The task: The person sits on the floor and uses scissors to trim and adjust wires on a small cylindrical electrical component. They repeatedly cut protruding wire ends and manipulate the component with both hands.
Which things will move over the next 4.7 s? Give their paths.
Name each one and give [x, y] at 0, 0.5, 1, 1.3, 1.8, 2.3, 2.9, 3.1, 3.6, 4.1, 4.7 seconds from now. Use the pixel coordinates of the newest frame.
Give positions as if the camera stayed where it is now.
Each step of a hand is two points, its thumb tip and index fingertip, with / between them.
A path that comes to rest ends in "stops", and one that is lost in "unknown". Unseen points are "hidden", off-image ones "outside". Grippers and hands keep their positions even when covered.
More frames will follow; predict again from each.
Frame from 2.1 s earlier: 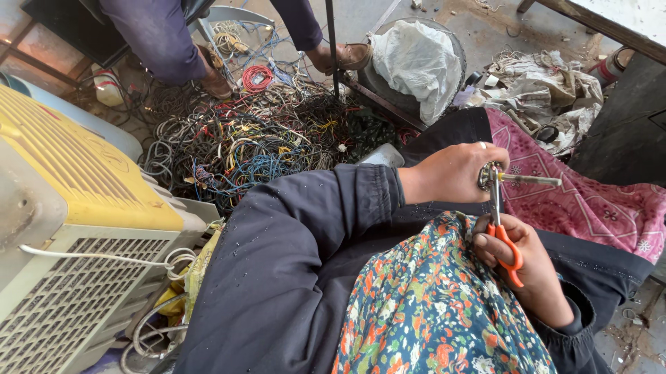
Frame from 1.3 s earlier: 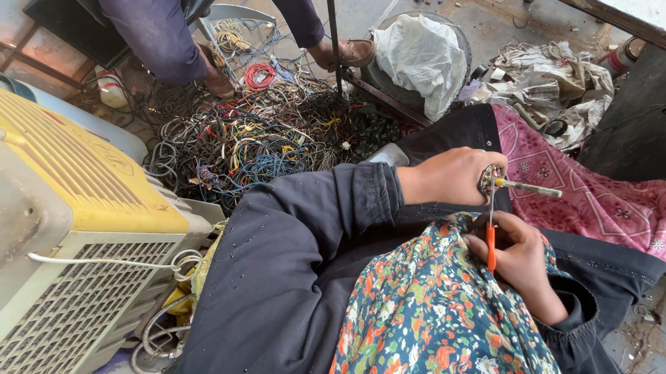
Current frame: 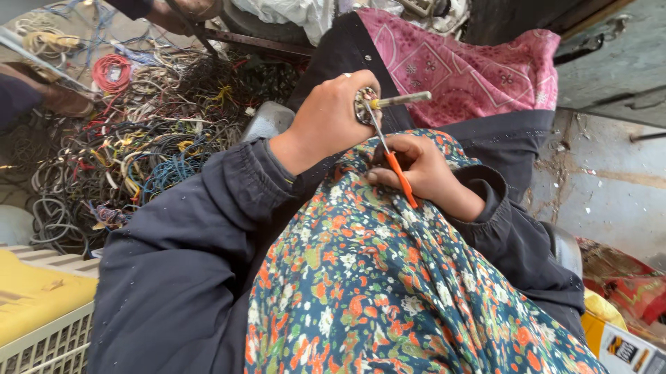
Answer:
cylindrical motor armature with metal shaft: [367, 105] [381, 103] [363, 100] [364, 101] [364, 105] [363, 106] [366, 111] [365, 109] [363, 108] [346, 84] [382, 107]
orange-handled scissors: [391, 157] [408, 153] [390, 152] [387, 156] [394, 155] [384, 157] [385, 163] [387, 162] [389, 159] [387, 162] [396, 156]
left hand: [380, 115]/[375, 95] [390, 116]/[387, 92] [373, 109]/[371, 91] [372, 103]/[371, 87] [370, 114]/[370, 93] [379, 125]/[374, 99] [373, 120]/[376, 99] [373, 118]/[373, 94] [376, 120]/[370, 97] [366, 98]/[355, 74] [412, 125]/[397, 93]
right hand: [374, 179]/[377, 167] [395, 175]/[401, 178] [375, 177]/[374, 166] [371, 181]/[375, 173] [380, 180]/[386, 174] [364, 179]/[378, 150] [369, 197]/[374, 171] [372, 194]/[375, 174] [372, 178]/[379, 173] [370, 197]/[371, 158] [375, 146]/[409, 91]

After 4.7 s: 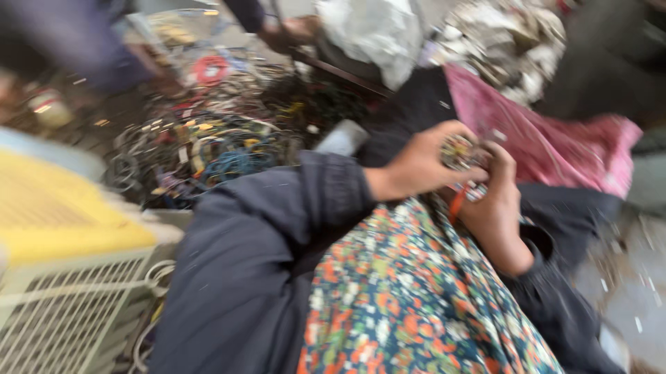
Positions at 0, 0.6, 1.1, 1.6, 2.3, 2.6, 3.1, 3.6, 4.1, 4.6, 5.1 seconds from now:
cylindrical motor armature with metal shaft: [458, 153] [452, 132] [452, 136] [463, 143] [453, 123] [450, 120] [437, 121] [435, 121] [430, 118] [427, 114] [428, 111]
orange-handled scissors: [458, 199] [434, 176] [438, 190] [485, 171] [503, 282] [505, 310] [464, 350] [468, 355] [477, 353] [490, 343] [458, 211]
left hand: [483, 175]/[475, 143] [473, 149]/[472, 123] [479, 150]/[471, 133] [486, 167]/[477, 136] [481, 143]/[471, 117] [477, 139]/[466, 118] [464, 141]/[451, 120] [461, 139]/[447, 121] [456, 136]/[443, 118] [453, 130]/[440, 113] [455, 125]/[440, 101]
right hand: [439, 185]/[487, 145] [451, 185]/[487, 148] [437, 191]/[479, 140] [468, 175]/[481, 137] [491, 292]/[489, 249] [485, 310]/[488, 277] outside/[464, 373] outside outside/[468, 362] [471, 362]/[481, 348] [446, 243]/[446, 196]

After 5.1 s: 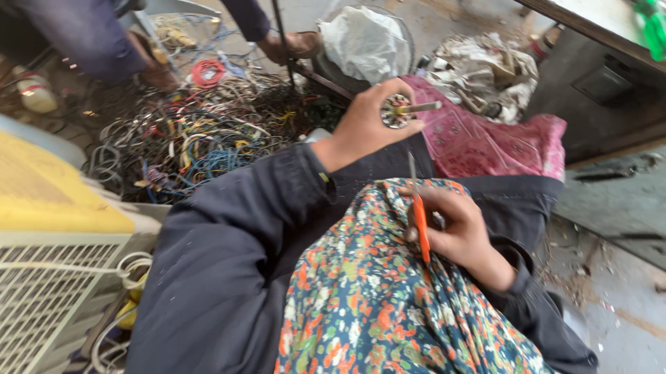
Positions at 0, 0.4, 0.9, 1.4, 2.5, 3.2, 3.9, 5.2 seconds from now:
cylindrical motor armature with metal shaft: [396, 111] [399, 118] [396, 117] [407, 143] [390, 117] [427, 149] [385, 100] [399, 128]
orange-handled scissors: [418, 206] [414, 192] [413, 192] [419, 198] [425, 193] [426, 187] [417, 170] [446, 175]
left hand: [420, 126]/[407, 103] [417, 130]/[413, 104] [422, 132]/[413, 106] [420, 160]/[427, 131] [404, 126]/[401, 107] [445, 167]/[445, 145] [415, 109]/[402, 98] [425, 147]/[419, 122]
right hand: [406, 236]/[407, 191] [404, 218]/[402, 184] [405, 217]/[405, 182] [411, 226]/[405, 185] [408, 216]/[417, 186] [429, 188]/[444, 164] [430, 178]/[424, 167] [456, 175]/[453, 170]

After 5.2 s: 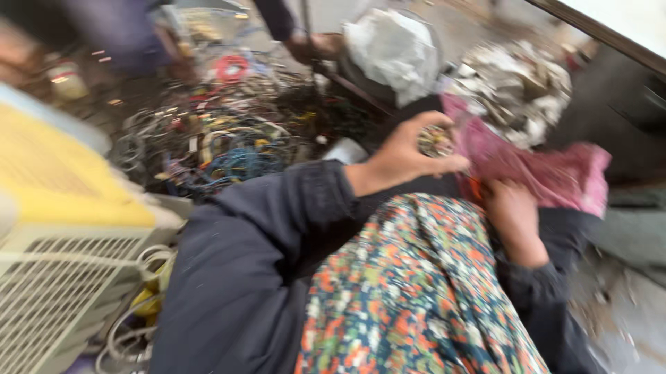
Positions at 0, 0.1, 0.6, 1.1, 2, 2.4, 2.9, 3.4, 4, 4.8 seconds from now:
cylindrical motor armature with metal shaft: [436, 141] [435, 143] [444, 167] [446, 185] [447, 182] [446, 185] [447, 189] [449, 189] [449, 179] [440, 169]
orange-handled scissors: [475, 187] [476, 186] [484, 169] stops
left hand: [463, 164]/[458, 137] [461, 165]/[454, 145] [462, 198]/[463, 173] [448, 215]/[456, 192] [455, 212]/[465, 187] [454, 214]/[463, 191] [447, 214]/[458, 196] [458, 222]/[464, 199] [463, 207]/[468, 190] [445, 196]/[446, 185]
right hand: [486, 188]/[483, 182] [490, 185]/[485, 178] [486, 190]/[488, 176] [455, 206]/[452, 186] [459, 199]/[475, 185] [456, 202]/[466, 187] [458, 200]/[467, 189] [470, 200]/[478, 192] [473, 194]/[480, 188] [462, 192]/[464, 178]

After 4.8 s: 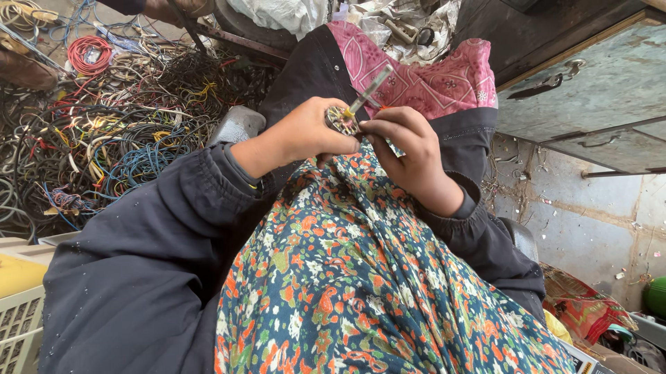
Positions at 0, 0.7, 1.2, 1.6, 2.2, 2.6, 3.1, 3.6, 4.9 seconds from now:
cylindrical motor armature with metal shaft: [342, 121] [348, 130] [335, 110] [339, 117] [328, 91] [323, 88] [337, 104] stops
left hand: [355, 148]/[355, 135] [357, 153]/[353, 122] [348, 137]/[348, 124] [353, 137]/[348, 140] [353, 110]/[344, 104] [348, 101]/[340, 100] [357, 114]/[355, 119] [372, 122]/[355, 92] [369, 108]/[355, 102]
right hand: [371, 138]/[366, 124] [368, 135]/[369, 129] [367, 139]/[370, 105] [368, 140]/[364, 126] [366, 134]/[367, 149] [357, 142]/[353, 126] [365, 144]/[354, 124] [366, 133]/[364, 146] [360, 133]/[364, 126]

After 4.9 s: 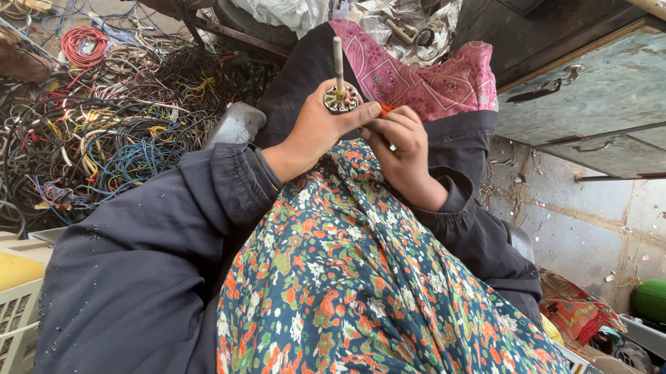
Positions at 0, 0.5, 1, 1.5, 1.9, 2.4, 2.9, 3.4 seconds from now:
cylindrical motor armature with metal shaft: [340, 100] [344, 103] [330, 97] [348, 106] [325, 94] [330, 99] [342, 113] [341, 126]
left hand: [374, 107]/[359, 100] [379, 117]/[366, 97] [359, 94]/[345, 99] [377, 128]/[369, 103] [353, 87]/[341, 94] [362, 99]/[348, 90] [371, 136]/[366, 110] [348, 163]/[367, 132]
right hand: [362, 132]/[367, 124] [357, 147]/[350, 151] [355, 137]/[354, 127] [367, 149]/[365, 164] [348, 142]/[351, 123] [349, 138]/[348, 130] [362, 153]/[350, 154] [365, 166]/[351, 171]

